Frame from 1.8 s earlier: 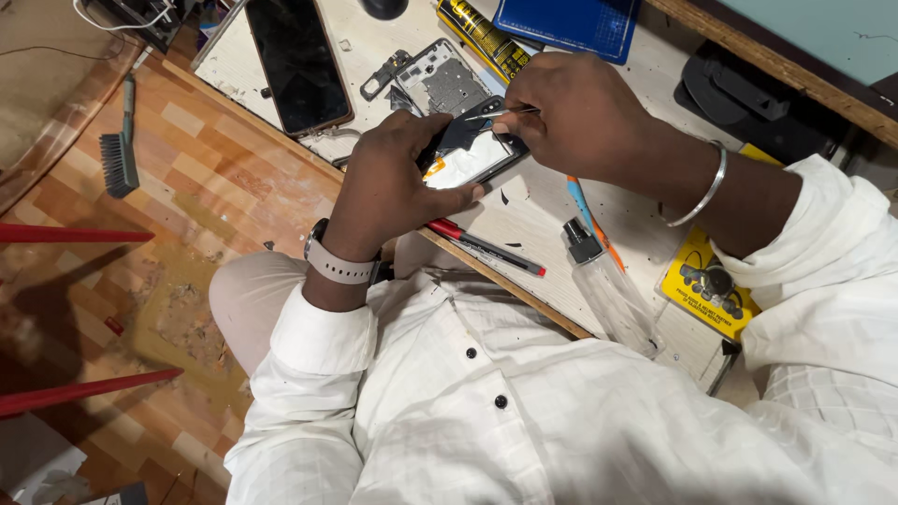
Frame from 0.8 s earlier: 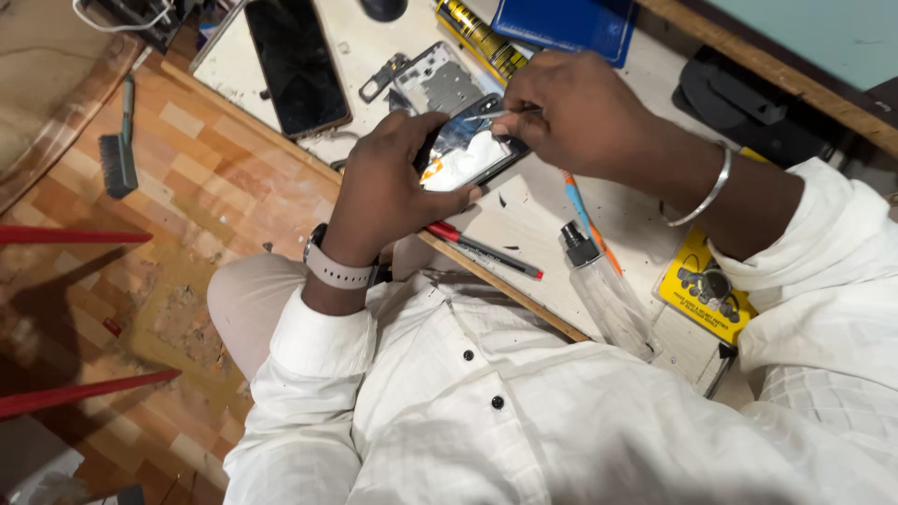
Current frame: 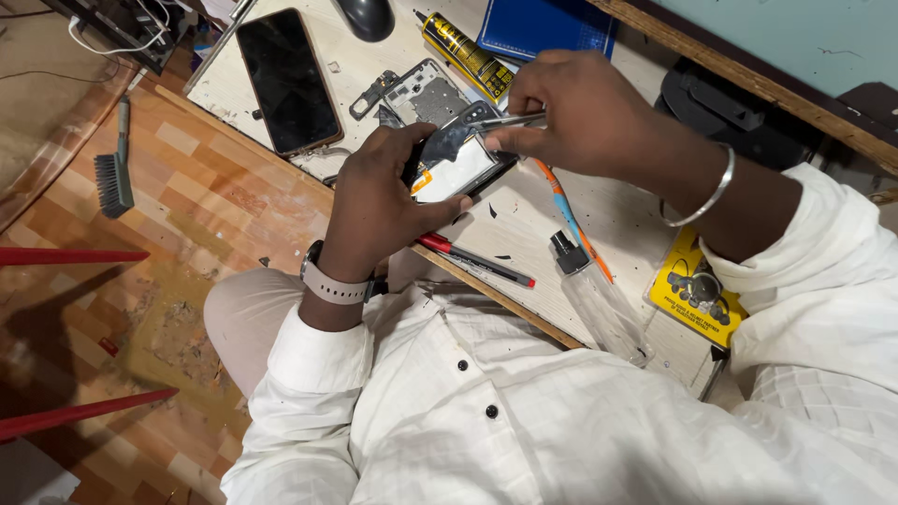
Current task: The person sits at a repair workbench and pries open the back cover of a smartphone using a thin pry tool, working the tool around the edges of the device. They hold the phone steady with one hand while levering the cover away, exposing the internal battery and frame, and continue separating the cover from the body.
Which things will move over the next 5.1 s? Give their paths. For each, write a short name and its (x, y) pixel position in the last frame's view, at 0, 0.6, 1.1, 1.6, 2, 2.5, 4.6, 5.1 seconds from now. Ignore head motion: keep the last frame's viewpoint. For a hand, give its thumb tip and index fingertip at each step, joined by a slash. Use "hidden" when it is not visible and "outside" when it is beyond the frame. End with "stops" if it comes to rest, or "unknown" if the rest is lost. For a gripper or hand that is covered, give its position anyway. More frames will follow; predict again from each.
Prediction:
dark smartphone with broken back cover and exposed battery: (459, 156) (474, 137) (464, 130) (423, 95) (420, 99) (441, 118) (388, 108) (388, 110)
thin metal tweezers (pry tool): (508, 121) (535, 61) (532, 52) (499, 45) (474, 98) (482, 123) hidden hidden
left hand: (467, 205)/(436, 132) (406, 139)/(411, 109) (428, 169)/(425, 125) (424, 149)/(410, 105) (432, 136)/(414, 94) (450, 153)/(432, 113) (395, 140)/(369, 102) (396, 142)/(370, 103)
right hand: (497, 151)/(525, 117) (505, 103)/(504, 101) (499, 93)/(491, 89) (506, 68)/(498, 50) (477, 113)/(476, 94) (478, 135)/(490, 119) (295, 29)/outside unknown

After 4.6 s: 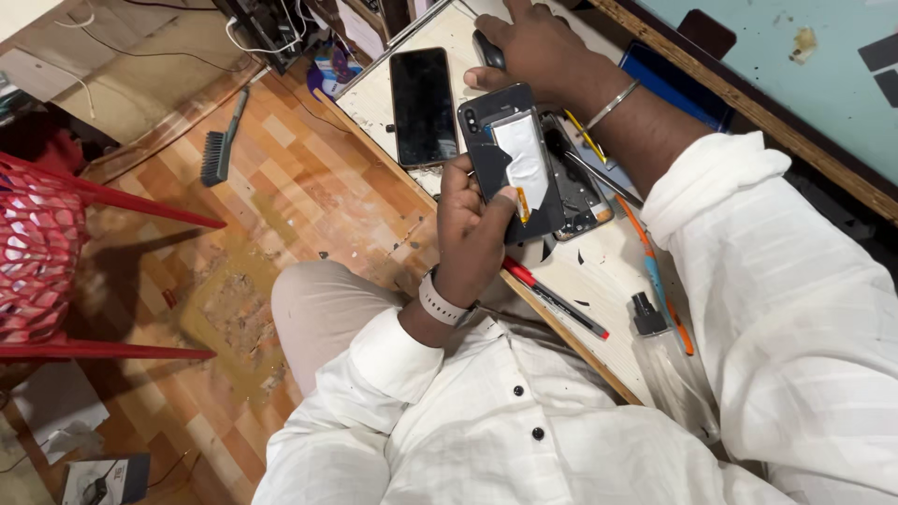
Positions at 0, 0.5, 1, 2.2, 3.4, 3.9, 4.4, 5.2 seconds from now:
dark smartphone with broken back cover and exposed battery: (511, 163) (510, 163) (509, 163) (569, 177) (569, 175) (565, 172) (560, 174) (560, 178)
left hand: (510, 191)/(495, 154) (510, 192)/(496, 155) (512, 191)/(498, 151) (574, 254)/(554, 169) (563, 250)/(564, 164) (565, 246)/(561, 158) (563, 244)/(560, 160) (563, 243)/(551, 158)

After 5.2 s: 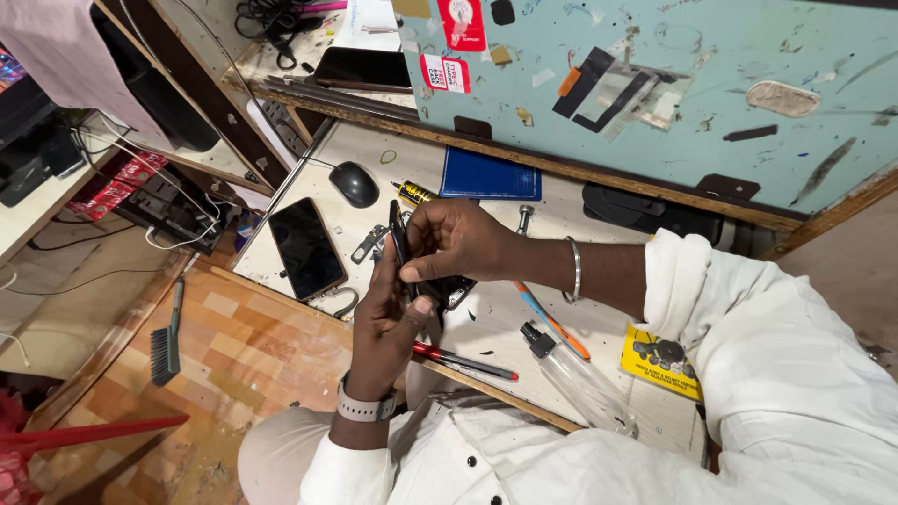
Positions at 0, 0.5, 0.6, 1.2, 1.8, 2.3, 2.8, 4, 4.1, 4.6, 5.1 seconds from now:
right hand: (411, 275)/(412, 252) (412, 277)/(412, 258) (413, 276)/(411, 257) (407, 290)/(409, 266) (411, 273)/(412, 255) (415, 277)/(419, 255) (414, 279)/(420, 263) (415, 278)/(429, 262) stops

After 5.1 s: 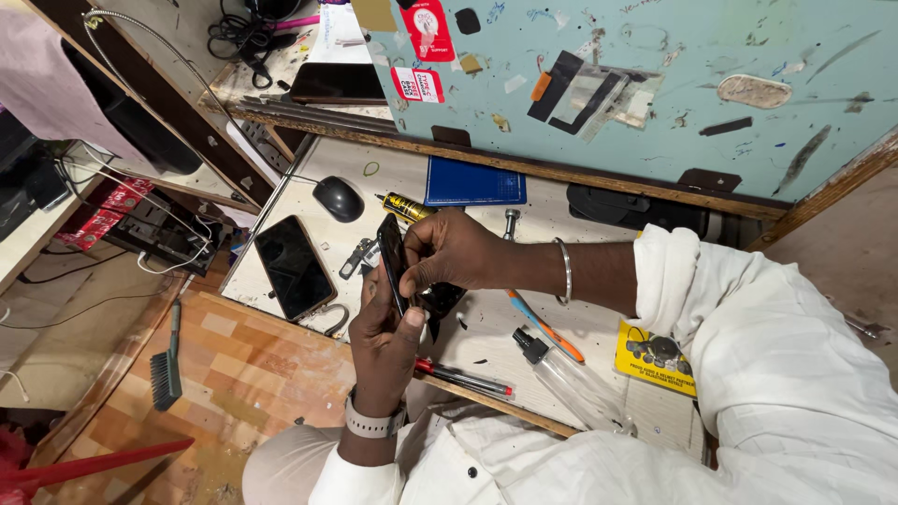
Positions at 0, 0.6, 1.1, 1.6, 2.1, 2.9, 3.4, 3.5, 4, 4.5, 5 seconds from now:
dark smartphone with broken back cover and exposed battery: (394, 264) (394, 265) (394, 268) (392, 266) (385, 261) (398, 266) (399, 268) (401, 269) (401, 267) (375, 271) (377, 267)
left hand: (419, 312)/(389, 257) (419, 311)/(390, 255) (418, 314)/(389, 258) (416, 310)/(389, 259) (408, 303)/(374, 255) (420, 309)/(390, 258) (422, 311)/(393, 260) (423, 310)/(393, 258) (421, 306)/(394, 257) (351, 288)/(387, 257) (383, 283)/(369, 252)
right hand: (403, 290)/(418, 279) (402, 292)/(419, 280) (403, 293)/(419, 281) (401, 291)/(414, 281) (401, 278)/(397, 245) (409, 281)/(411, 253) (411, 281)/(415, 254) (411, 280)/(415, 253) (414, 279)/(420, 252) (415, 230)/(398, 229) (451, 269)/(450, 238)

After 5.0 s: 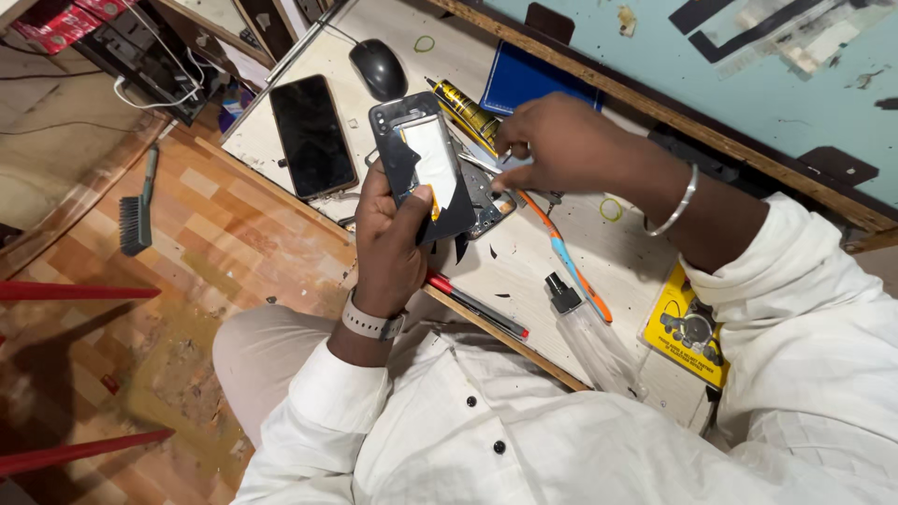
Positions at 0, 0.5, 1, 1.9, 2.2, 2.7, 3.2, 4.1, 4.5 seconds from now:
dark smartphone with broken back cover and exposed battery: (422, 167) (419, 171) (437, 196) (447, 199) (444, 200) (452, 201) (441, 195) stops
thin metal tweezers (pry tool): (480, 161) (502, 135) (482, 148) (488, 159) (484, 156) (493, 160) (475, 149) (490, 125) (479, 133)
left hand: (425, 188)/(416, 146) (424, 190)/(409, 153) (437, 187)/(403, 138) (448, 192)/(397, 133) (442, 191)/(393, 132) (449, 194)/(403, 130) (438, 183)/(394, 128) stops
right hand: (498, 192)/(505, 156) (497, 148)/(506, 138) (474, 157)/(482, 153) (482, 168)/(493, 157) (475, 165)/(484, 156) (485, 168)/(497, 164) (468, 156)/(481, 152) (463, 156)/(469, 140) (460, 155)/(468, 137)

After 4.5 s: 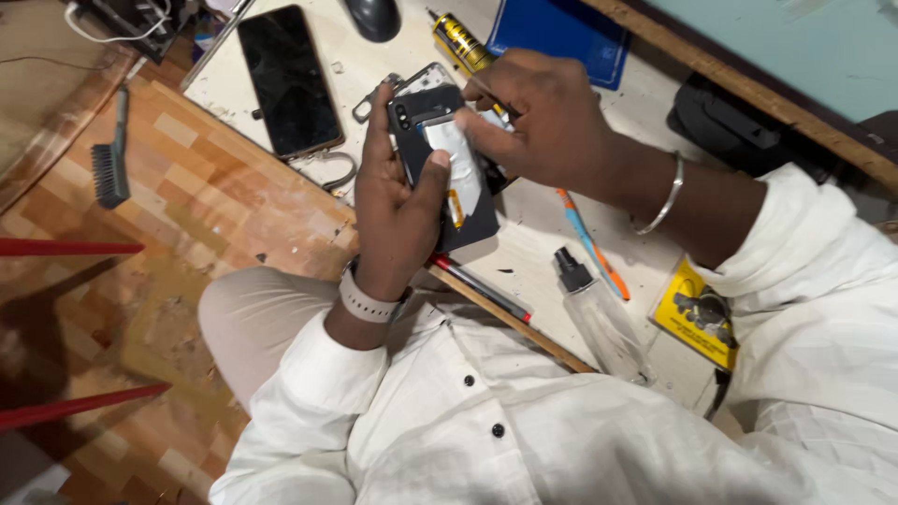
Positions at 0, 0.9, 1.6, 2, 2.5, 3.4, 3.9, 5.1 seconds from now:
dark smartphone with broken back cover and exposed battery: (442, 168) (447, 169) (448, 171) (417, 160) (440, 166) (449, 168) (450, 171) (455, 177)
thin metal tweezers (pry tool): (487, 93) (489, 102) (482, 97) (504, 130) (511, 142) (494, 114) stops
left hand: (442, 158)/(387, 83) (445, 159)/(394, 84) (444, 159)/(398, 87) (401, 154)/(355, 94) (433, 175)/(381, 94) (448, 170)/(398, 94) (448, 173)/(402, 97) (451, 176)/(400, 90)
right hand: (464, 119)/(474, 96) (476, 112)/(483, 92) (484, 91)/(496, 66) (499, 148)/(505, 139) (490, 120)/(488, 83) (490, 123)/(497, 105) (482, 123)/(491, 108) (479, 124)/(491, 108)

